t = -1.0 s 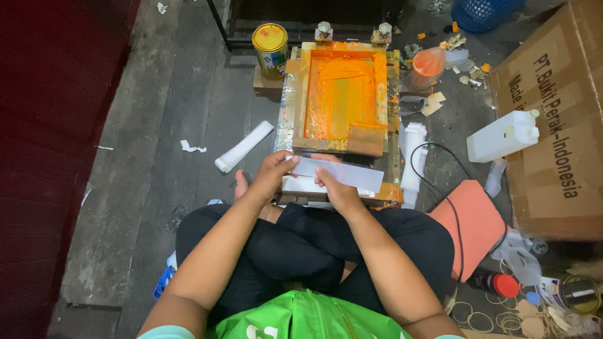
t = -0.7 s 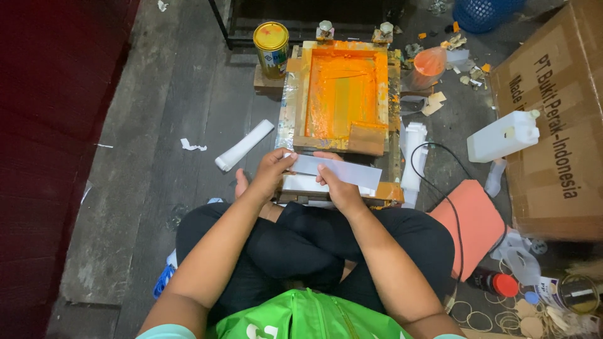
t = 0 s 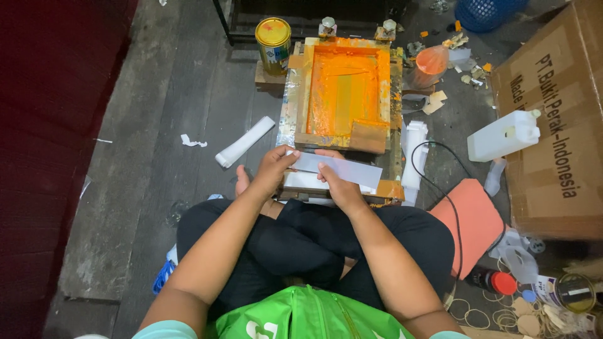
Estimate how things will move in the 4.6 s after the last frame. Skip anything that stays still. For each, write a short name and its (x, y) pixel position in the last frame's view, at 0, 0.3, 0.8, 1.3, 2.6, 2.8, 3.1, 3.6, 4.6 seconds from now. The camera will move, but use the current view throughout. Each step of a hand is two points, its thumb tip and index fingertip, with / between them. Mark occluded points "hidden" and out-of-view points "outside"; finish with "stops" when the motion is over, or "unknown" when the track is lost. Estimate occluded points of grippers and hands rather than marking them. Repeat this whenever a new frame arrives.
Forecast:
translucent white plastic strip: (335, 169) (334, 169) (335, 170) (332, 168) (323, 159) stops
left hand: (298, 152)/(299, 156) (300, 154)/(300, 157) (300, 153)/(301, 156) (298, 152)/(299, 154) (289, 145)/(289, 147) stops

